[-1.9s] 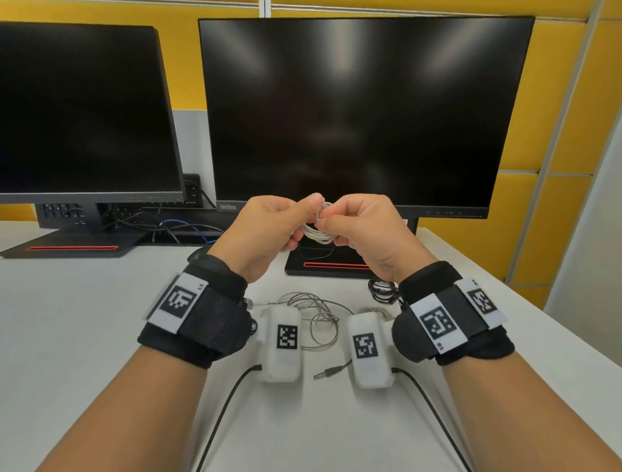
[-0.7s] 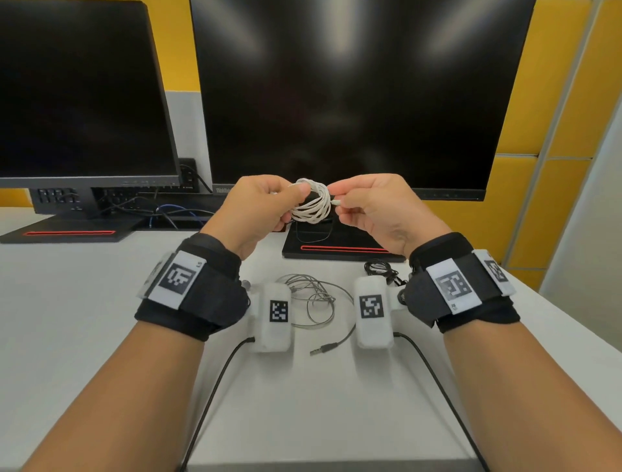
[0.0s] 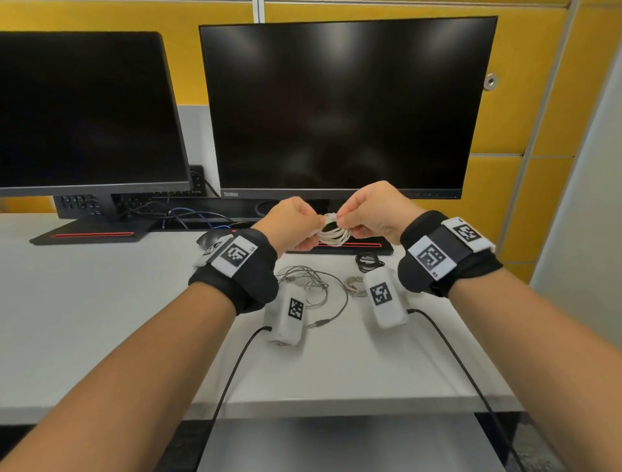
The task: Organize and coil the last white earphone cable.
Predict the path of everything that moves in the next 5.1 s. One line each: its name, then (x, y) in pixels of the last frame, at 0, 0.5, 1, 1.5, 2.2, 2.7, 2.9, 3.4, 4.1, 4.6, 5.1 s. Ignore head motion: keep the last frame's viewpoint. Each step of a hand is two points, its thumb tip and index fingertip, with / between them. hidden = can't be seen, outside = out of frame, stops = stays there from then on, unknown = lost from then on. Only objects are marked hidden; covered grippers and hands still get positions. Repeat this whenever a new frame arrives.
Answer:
coiled white earphones: (332, 231) (330, 264) (325, 269) stops
loose white earphones: (311, 287) (313, 293) (312, 253) (313, 185) (306, 181) (299, 182) (289, 187) (303, 210) (308, 212) (309, 207) (307, 207)
left hand: (325, 215)/(323, 226) (307, 288)/(296, 292) (314, 231)/(319, 234) (302, 133)/(318, 142) (285, 180)/(291, 150) (288, 173)/(300, 173) (280, 169)/(278, 153) (285, 176)/(291, 169) (275, 171)/(292, 199) (313, 217)/(299, 226) (294, 192)/(299, 197)
right hand: (339, 220)/(336, 217) (341, 258)/(339, 252) (326, 217)/(320, 227) (332, 159)/(310, 174) (347, 161)/(314, 184) (309, 196)/(302, 183) (310, 193)/(301, 185) (325, 202)/(318, 201) (343, 183)/(334, 185) (341, 172)/(336, 175) (321, 204)/(323, 209)

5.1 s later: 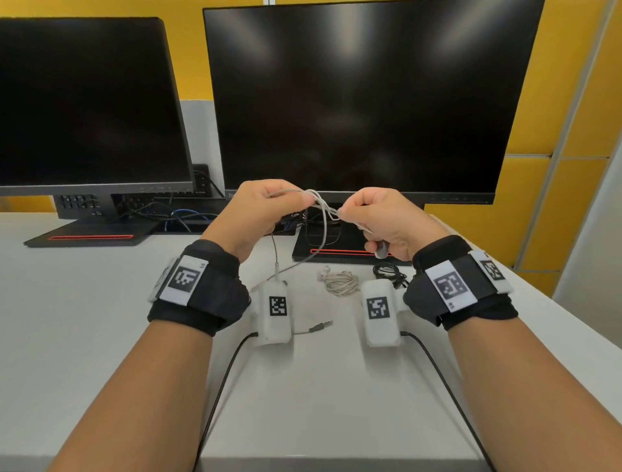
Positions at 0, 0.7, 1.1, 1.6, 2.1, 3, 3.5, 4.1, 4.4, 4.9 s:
loose white earphones: (321, 212) (320, 215) (321, 205) (323, 224) (324, 222) (319, 217) (320, 221) (321, 224) (323, 229) (320, 231)
left hand: (307, 196)/(313, 202) (303, 198)/(310, 203) (282, 216)/(284, 198) (325, 200)/(325, 201) (308, 185)/(324, 196) (270, 200)/(273, 180) (272, 186)/(283, 186) (277, 191)/(287, 198) (298, 185)/(313, 172) (314, 198)/(321, 200)
right hand: (337, 209)/(339, 215) (331, 196)/(325, 201) (345, 179)/(337, 181) (330, 193)/(320, 195) (334, 190)/(323, 193) (339, 187)/(330, 188) (336, 191)/(326, 195) (334, 193)/(324, 197) (334, 194)/(321, 195) (332, 205)/(319, 201)

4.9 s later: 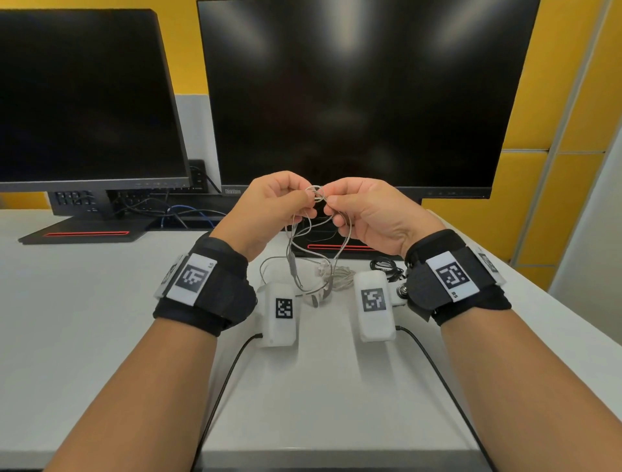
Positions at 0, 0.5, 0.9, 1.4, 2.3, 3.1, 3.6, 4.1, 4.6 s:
loose white earphones: (317, 226) (321, 228) (323, 224) (321, 222) (317, 219) (315, 219) (319, 210) (318, 215) (307, 216)
left hand: (311, 192)/(317, 195) (318, 196)/(326, 202) (319, 210)/(325, 206) (281, 166)/(294, 179) (244, 141)/(248, 157) (311, 184)/(315, 196) (286, 188)/(289, 206) (312, 196)/(312, 197) (286, 169)/(295, 169)
right hand: (328, 199)/(315, 195) (325, 195)/(322, 195) (347, 188)/(338, 180) (344, 194)/(340, 189) (337, 203)/(337, 194) (325, 201)/(321, 195) (337, 187)/(336, 180) (324, 197)/(326, 185) (321, 214)/(317, 202)

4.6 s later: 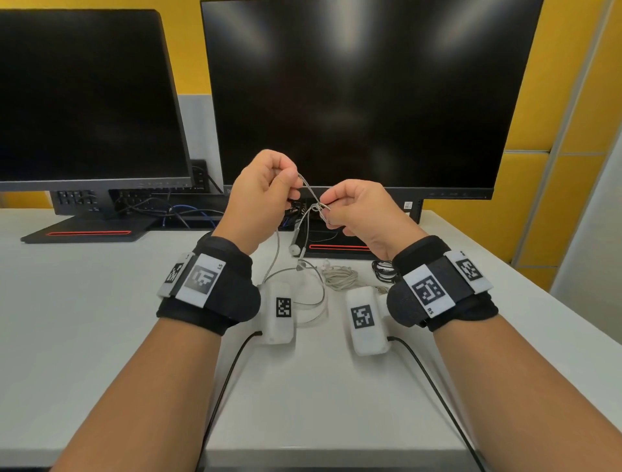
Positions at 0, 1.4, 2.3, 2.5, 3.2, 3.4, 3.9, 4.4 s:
loose white earphones: (310, 216) (317, 216) (319, 213) (312, 214) (319, 214) (324, 211) stops
left hand: (289, 169)/(298, 169) (314, 197)/(310, 189) (315, 203)/(316, 200) (312, 198)/(310, 195) (321, 214)/(317, 192) (313, 208)/(310, 201) (313, 200)/(312, 198) (319, 196)/(327, 198)
right hand: (324, 214)/(320, 202) (323, 200)/(315, 201) (337, 203)/(327, 204) (334, 212)/(325, 211) (329, 198)/(320, 204) (341, 192)/(330, 194) (332, 189)/(323, 192) (331, 199)/(321, 196)

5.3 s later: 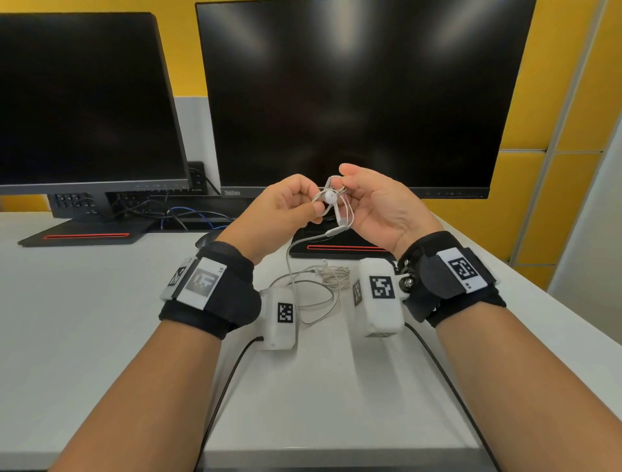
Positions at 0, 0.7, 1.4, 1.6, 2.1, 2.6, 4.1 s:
loose white earphones: (329, 210) (319, 215) (321, 210) (311, 202) (317, 203) (314, 204) (309, 167)
left hand: (323, 202)/(325, 200) (312, 194)/(307, 196) (317, 190)/(313, 204) (300, 190)/(298, 202) (303, 184)/(312, 192) (310, 171)/(304, 149) (252, 150)/(259, 148)
right hand: (342, 179)/(339, 171) (329, 190)/(324, 180) (336, 183)/(337, 168) (329, 187)/(330, 167) (336, 181)/(331, 167) (322, 196)/(316, 195) (400, 172)/(394, 169)

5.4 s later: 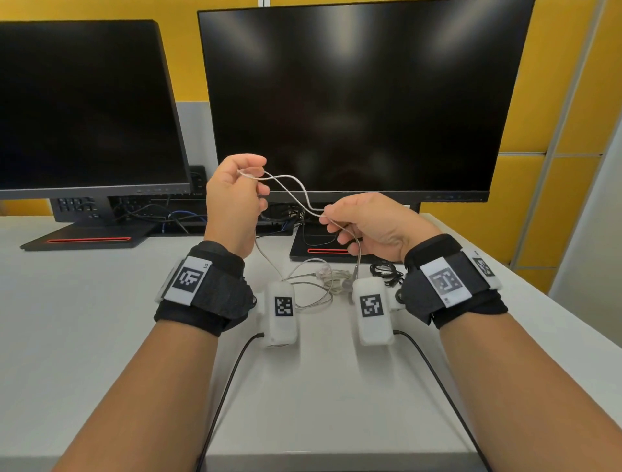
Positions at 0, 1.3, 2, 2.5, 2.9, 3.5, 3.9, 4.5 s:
loose white earphones: (301, 202) (315, 223) (313, 223) (326, 217) (317, 228) (293, 173) (320, 211) (288, 182)
left hand: (251, 180)/(265, 163) (311, 211)/(316, 216) (293, 203)/(296, 193) (324, 227)/(318, 213) (303, 186)/(310, 194) (215, 170)/(226, 168) (321, 182)/(324, 175) (259, 164)/(265, 176)
right hand: (326, 210)/(318, 223) (323, 196)/(320, 198) (318, 203)/(316, 212) (354, 180)/(345, 176) (337, 200)/(341, 202) (340, 184)/(329, 196) (327, 179)/(312, 189) (313, 195)/(311, 218)

